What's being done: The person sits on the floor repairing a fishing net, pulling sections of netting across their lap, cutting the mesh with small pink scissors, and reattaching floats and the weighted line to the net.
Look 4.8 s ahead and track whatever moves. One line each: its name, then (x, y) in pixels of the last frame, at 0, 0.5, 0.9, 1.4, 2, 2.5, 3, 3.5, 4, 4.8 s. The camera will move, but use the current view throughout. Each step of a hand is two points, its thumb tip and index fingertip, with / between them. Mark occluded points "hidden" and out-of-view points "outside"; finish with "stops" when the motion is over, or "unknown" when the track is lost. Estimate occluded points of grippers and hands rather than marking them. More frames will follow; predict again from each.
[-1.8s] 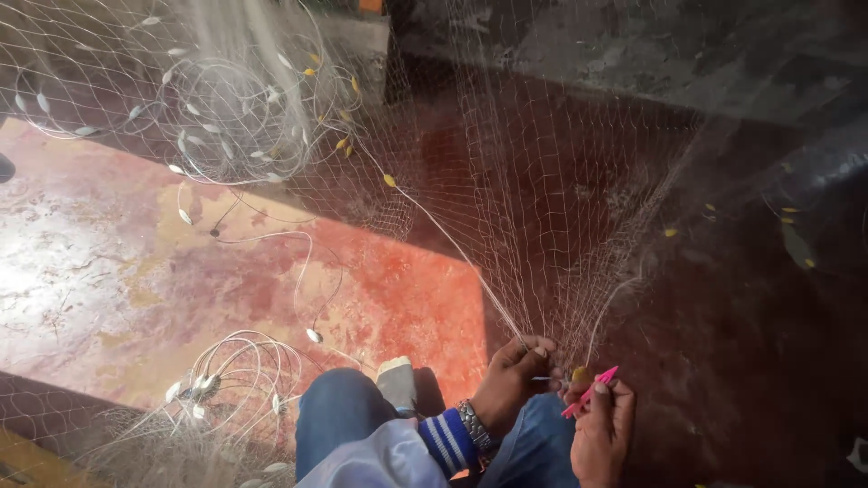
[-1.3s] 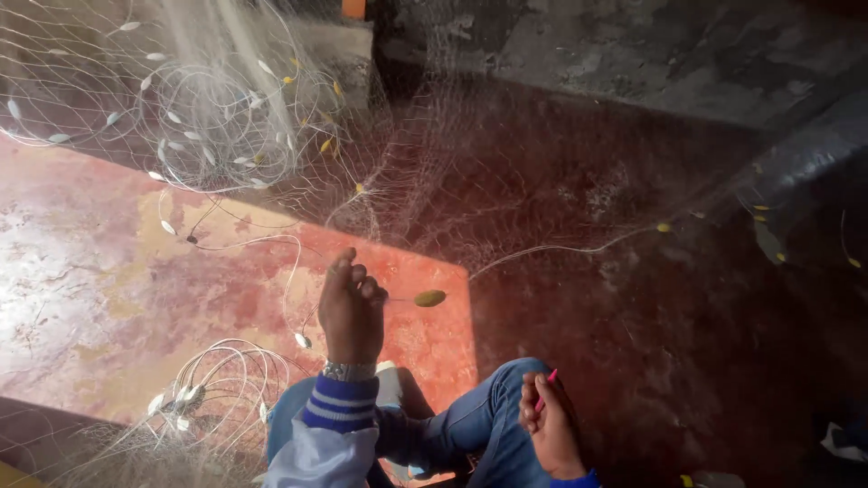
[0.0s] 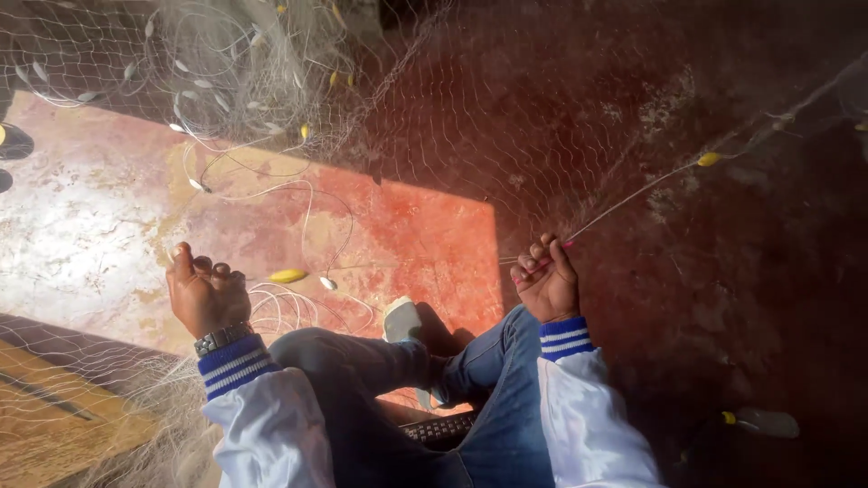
fishing net with white line and yellow floats: (475, 169) (521, 174) (535, 178) (554, 200) (546, 199) (566, 196) (559, 196) (549, 181) (583, 207) (574, 229)
pink netting needle: (545, 260) (522, 274) (519, 279) (518, 285) (537, 269) (538, 277) (540, 278) (538, 268) (534, 334) (537, 376)
left hand: (175, 243)/(181, 249) (178, 241)/(184, 240) (285, 213)/(250, 206) (450, 257)/(464, 253) (429, 255)/(428, 268) (468, 278)/(473, 278) (371, 250)/(374, 255) (308, 249)/(309, 258) (381, 250)/(395, 261) (414, 250)/(429, 260)
right hand: (561, 241)/(549, 233) (517, 265)/(512, 261) (514, 267)/(508, 258) (514, 275)/(504, 268) (560, 258)/(543, 240) (547, 261)/(537, 254) (548, 260)/(537, 251) (550, 260)/(542, 250) (515, 317)/(501, 311) (534, 363)/(519, 358)

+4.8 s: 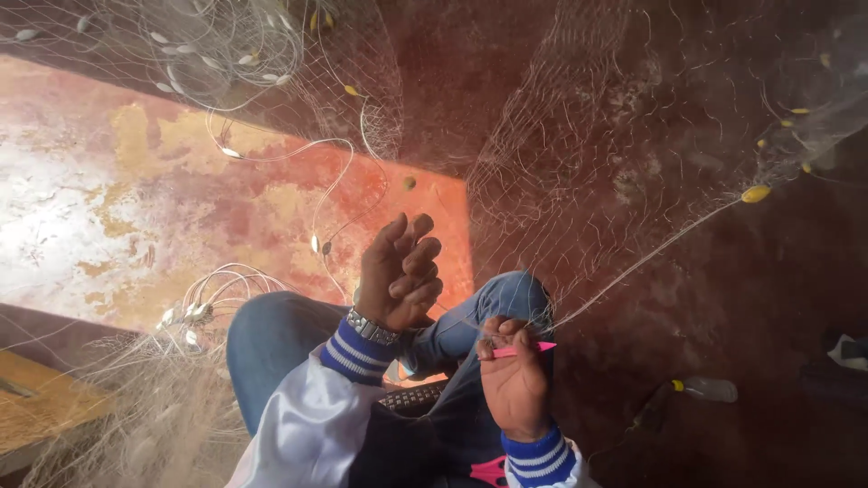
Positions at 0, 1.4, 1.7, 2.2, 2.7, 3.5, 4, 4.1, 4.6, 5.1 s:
fishing net with white line and yellow floats: (570, 203) (512, 178) (509, 198) (530, 225) (544, 227) (581, 236) (591, 232) (589, 233) (596, 235) (583, 230)
pink netting needle: (521, 350) (515, 272) (534, 309) (550, 345) (547, 348) (571, 356) (548, 345) (547, 344) (549, 356) (538, 356)
left hand: (400, 218)/(417, 230) (370, 198)/(386, 199) (394, 198)/(408, 201) (434, 218)/(445, 222) (432, 209)/(438, 216) (517, 323)/(555, 326) (467, 245)/(482, 253) (467, 241)/(484, 249) (506, 267)/(527, 272) (469, 236)/(486, 244)
right hand: (518, 337)/(503, 332) (557, 269)/(504, 221) (559, 292)/(538, 272) (576, 343)/(563, 356) (562, 322)/(547, 315) (580, 328)/(567, 313) (561, 326)/(554, 320) (562, 324)/(555, 318) (547, 342)/(536, 338) (548, 338)/(538, 329)

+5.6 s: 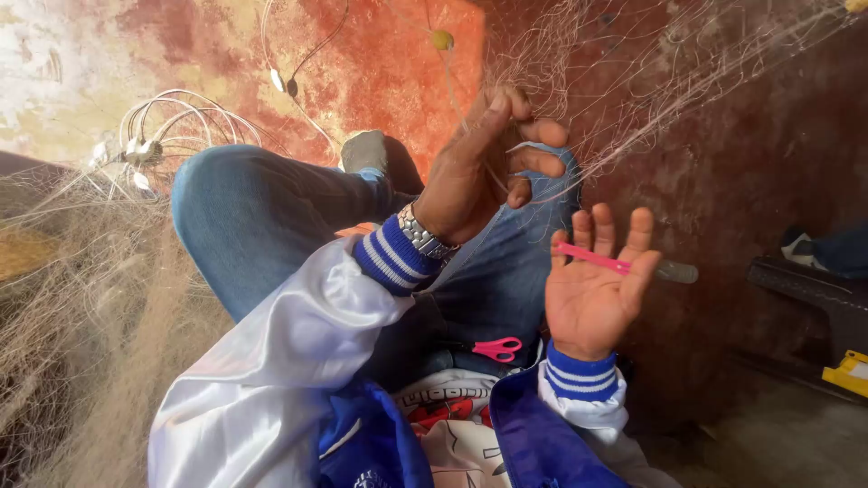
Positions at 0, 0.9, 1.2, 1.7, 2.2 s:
fishing net with white line and yellow floats: (610, 88) (626, 56) (599, 64) (609, 78) (610, 66)
small pink scissors: (491, 348) (470, 355) (493, 335) (628, 275) (624, 252)
left hand: (496, 97)/(516, 109) (500, 108)/(529, 88) (496, 105)/(520, 112) (493, 119)/(513, 126) (499, 136)/(518, 151)
right hand: (658, 255)/(640, 209) (474, 354)/(465, 339) (487, 343)/(472, 322) (605, 251)/(599, 227) (594, 235)/(611, 219)

